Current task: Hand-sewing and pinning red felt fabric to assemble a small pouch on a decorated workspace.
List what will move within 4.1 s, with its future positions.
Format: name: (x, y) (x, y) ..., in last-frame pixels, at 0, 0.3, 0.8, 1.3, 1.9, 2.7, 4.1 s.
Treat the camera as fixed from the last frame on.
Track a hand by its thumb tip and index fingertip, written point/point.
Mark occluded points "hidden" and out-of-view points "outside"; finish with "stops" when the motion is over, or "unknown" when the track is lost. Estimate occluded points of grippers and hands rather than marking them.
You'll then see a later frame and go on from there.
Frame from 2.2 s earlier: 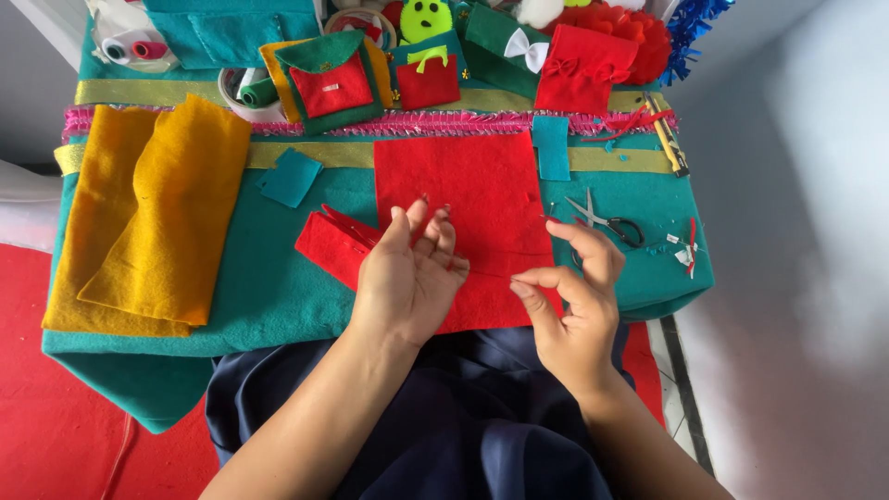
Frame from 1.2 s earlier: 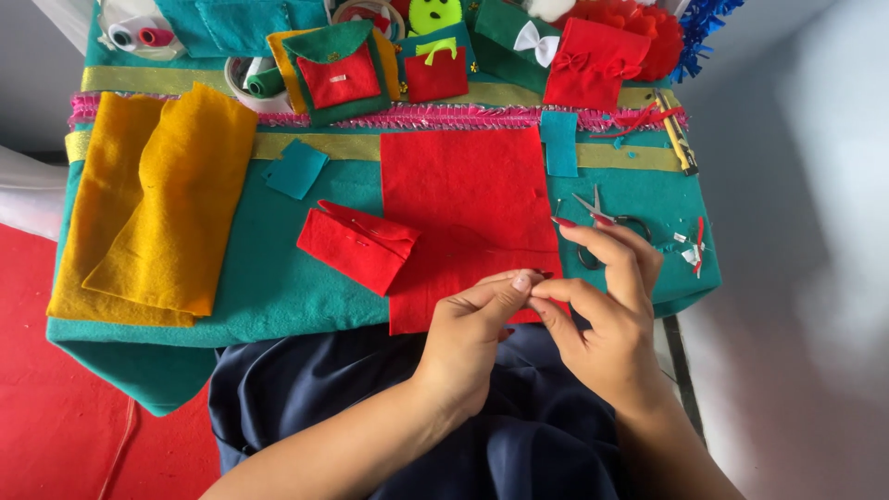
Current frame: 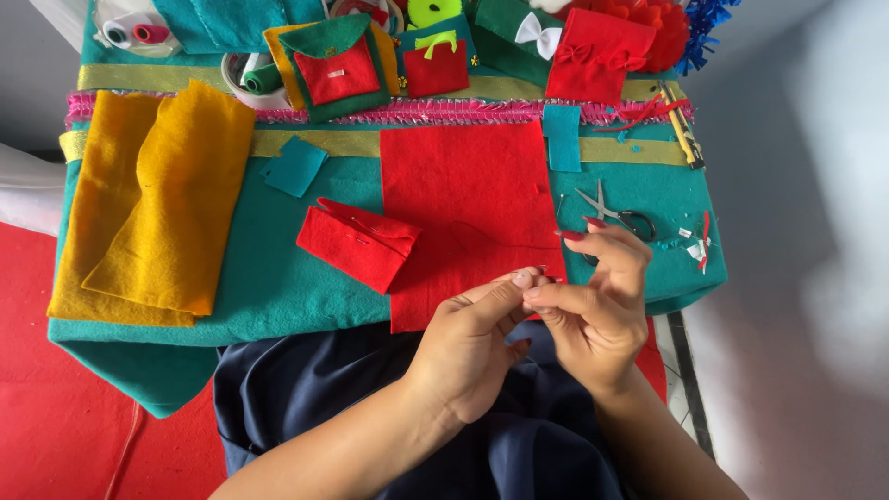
sewing needle with red thread: (529, 292) (540, 310) (537, 323) (530, 323) (529, 322) (530, 320) (516, 291)
left hand: (525, 276)/(538, 275) (536, 308)/(533, 310) (528, 325)/(523, 331) (520, 329)/(517, 335) (514, 323)/(512, 334) (520, 326)/(516, 329) (472, 279)/(489, 270)
right hand: (537, 296)/(529, 294) (556, 311)/(547, 312) (548, 321)/(544, 323) (538, 321)/(535, 320) (547, 309)/(536, 316) (545, 321)/(534, 322) (538, 289)/(525, 295)

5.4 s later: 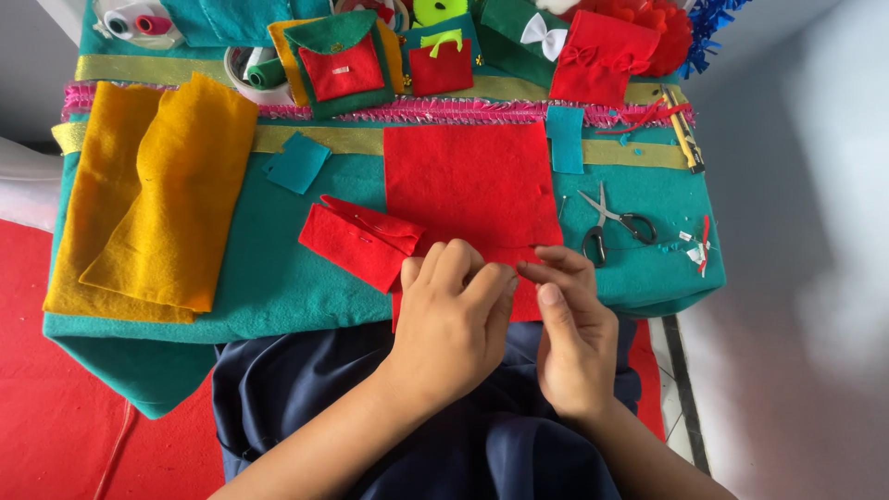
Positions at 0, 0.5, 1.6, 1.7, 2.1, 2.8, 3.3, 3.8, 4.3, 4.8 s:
sewing needle with red thread: (520, 275) (536, 277) (583, 279) (579, 284) (556, 310) (564, 302) (553, 310) (553, 315) (552, 325) (558, 333)
left hand: (506, 275)/(502, 289) (512, 297)/(501, 317) (579, 282)/(576, 277) (577, 290)/(570, 290) (544, 309)/(538, 316) (532, 314)/(533, 303) (550, 294)/(572, 305) (547, 318)/(539, 315) (547, 324)/(546, 329) (554, 330)/(553, 339)
right hand: (544, 287)/(524, 273) (566, 273)/(555, 266) (597, 287)/(594, 283) (587, 287)/(589, 288) (566, 310)/(573, 303) (586, 309)/(577, 300) (564, 324)/(563, 308) (576, 329)/(568, 311) (564, 332)/(566, 301) (583, 326)/(567, 325)

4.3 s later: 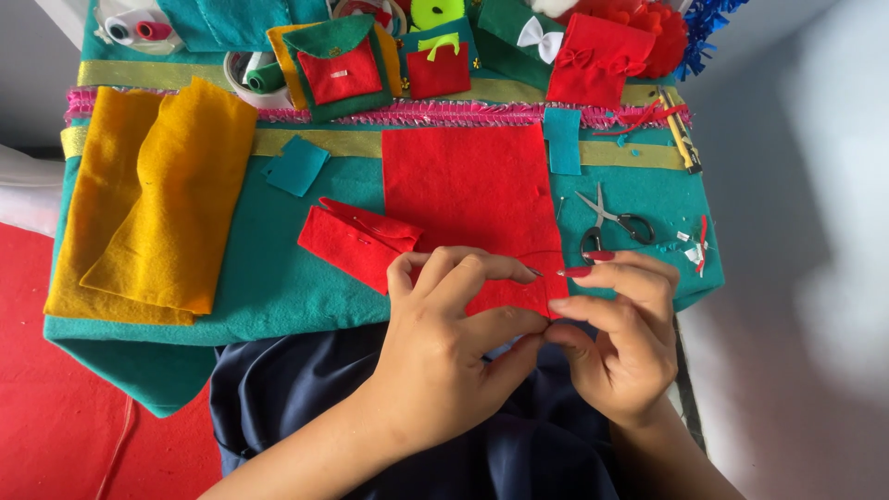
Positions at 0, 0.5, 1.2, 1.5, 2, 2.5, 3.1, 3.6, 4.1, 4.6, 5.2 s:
sewing needle with red thread: (546, 325) (551, 332) (555, 307) (562, 315) (558, 302) (549, 300) (544, 309) (527, 299) (508, 302) (501, 296) (504, 285)
left hand: (541, 323)/(540, 328) (547, 330)/(545, 338) (550, 315)/(517, 280) (563, 319)/(541, 312) (550, 292)/(539, 294) (508, 311)/(528, 292) (552, 326)/(556, 293) (522, 287)/(535, 285) (483, 261)/(494, 267) (474, 252)/(489, 265) (464, 255)/(496, 229)
right hand: (557, 331)/(560, 301) (576, 325)/(560, 324) (578, 300)/(556, 310) (582, 303)/(565, 316) (568, 304)/(550, 312) (562, 298)/(546, 308) (560, 308)/(548, 318) (531, 314)/(516, 315) (528, 334)/(517, 350) (517, 319)/(512, 333) (520, 306)/(509, 313)

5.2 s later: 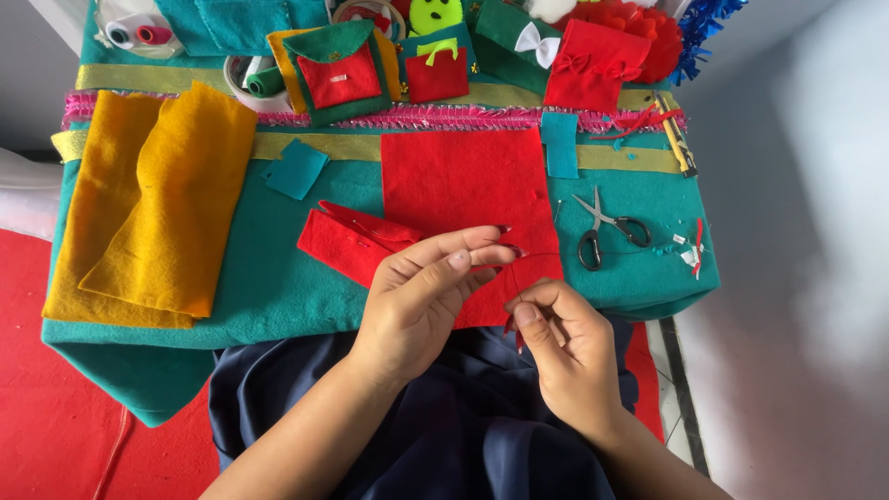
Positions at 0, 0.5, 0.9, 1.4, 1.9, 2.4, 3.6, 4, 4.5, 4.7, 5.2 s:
sewing needle with red thread: (503, 287) (490, 284) (526, 291) (533, 302) (542, 294) (538, 312) (543, 314) (542, 313) (542, 321) (544, 320) (476, 305)
left hand: (463, 257)/(495, 232) (469, 257)/(475, 253) (513, 299)/(506, 273) (526, 307)/(526, 296) (532, 291)/(556, 287) (533, 322)/(532, 322) (536, 306)/(528, 309) (530, 309)/(533, 303) (540, 339)/(566, 299) (541, 323)/(566, 307) (457, 269)/(482, 301)
right hand: (519, 308)/(508, 315) (511, 308)/(501, 312) (543, 298)/(530, 281) (537, 310)/(531, 305) (560, 294)/(549, 301) (557, 310)/(545, 302) (560, 316)/(540, 320) (553, 313)/(526, 295) (545, 324)/(529, 307) (546, 322)/(533, 314) (501, 329)/(490, 324)

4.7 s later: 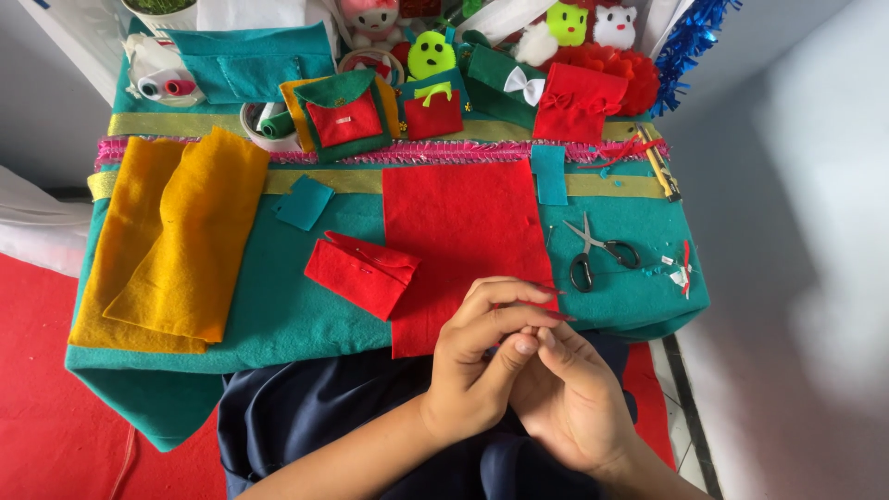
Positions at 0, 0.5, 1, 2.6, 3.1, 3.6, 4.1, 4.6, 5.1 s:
sewing needle with red thread: (535, 335) (472, 322) (470, 340) (469, 316) (473, 317) (471, 354) (712, 309) (671, 320) (642, 327)
left hand: (530, 336)/(554, 321) (453, 288)/(476, 318) (417, 272)/(436, 308) (430, 247)/(458, 280) (428, 249)/(456, 278) (454, 329)/(467, 329) (461, 443)/(436, 463) (412, 400)/(399, 421) (335, 294)/(295, 280)
right hand: (539, 337)/(526, 331) (496, 345)/(487, 341) (502, 371)/(493, 388) unknown

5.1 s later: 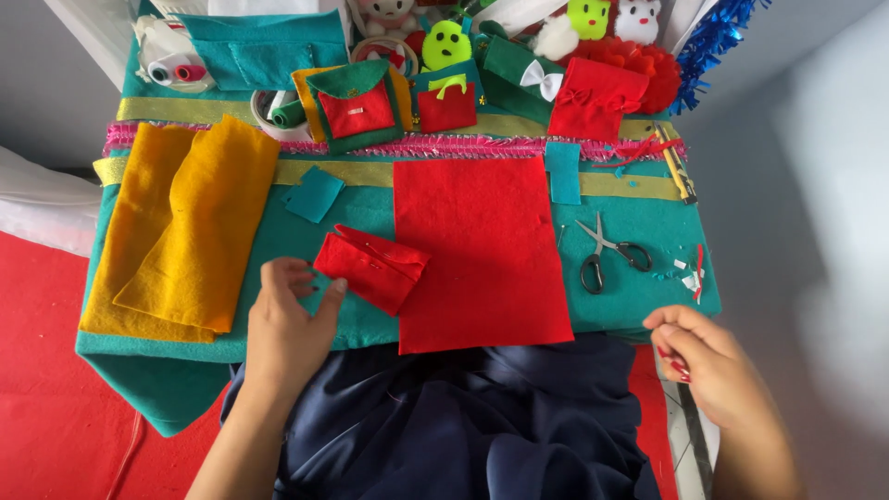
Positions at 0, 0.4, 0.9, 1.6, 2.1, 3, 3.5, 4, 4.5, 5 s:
folded red felt pouch with pins: (371, 269) (366, 264) (370, 241) (473, 250) (463, 265) (486, 265) (483, 274) (462, 274) stops
sewing needle with red thread: (650, 328) (574, 339) (537, 359) (535, 350) (541, 338) (521, 378) (557, 368) (544, 337) (535, 343) (527, 361)
left hand: (343, 285)/(303, 269) (367, 279)/(321, 232) (382, 253)/(360, 219) (473, 306)/(463, 279) (503, 326)/(494, 300) (507, 320)/(504, 303) (510, 326)/(505, 312) (498, 322)/(502, 307) (513, 332)/(501, 313) (507, 351)/(492, 337)
right hand: (664, 330)/(647, 330) (603, 331)/(601, 340) (534, 351)/(534, 349) (548, 347)/(547, 335) (552, 339)/(559, 332) (546, 373)/(530, 361) (571, 364)/(572, 353) (561, 343)/(560, 339) (551, 353)/(554, 342) (548, 368)/(548, 358)

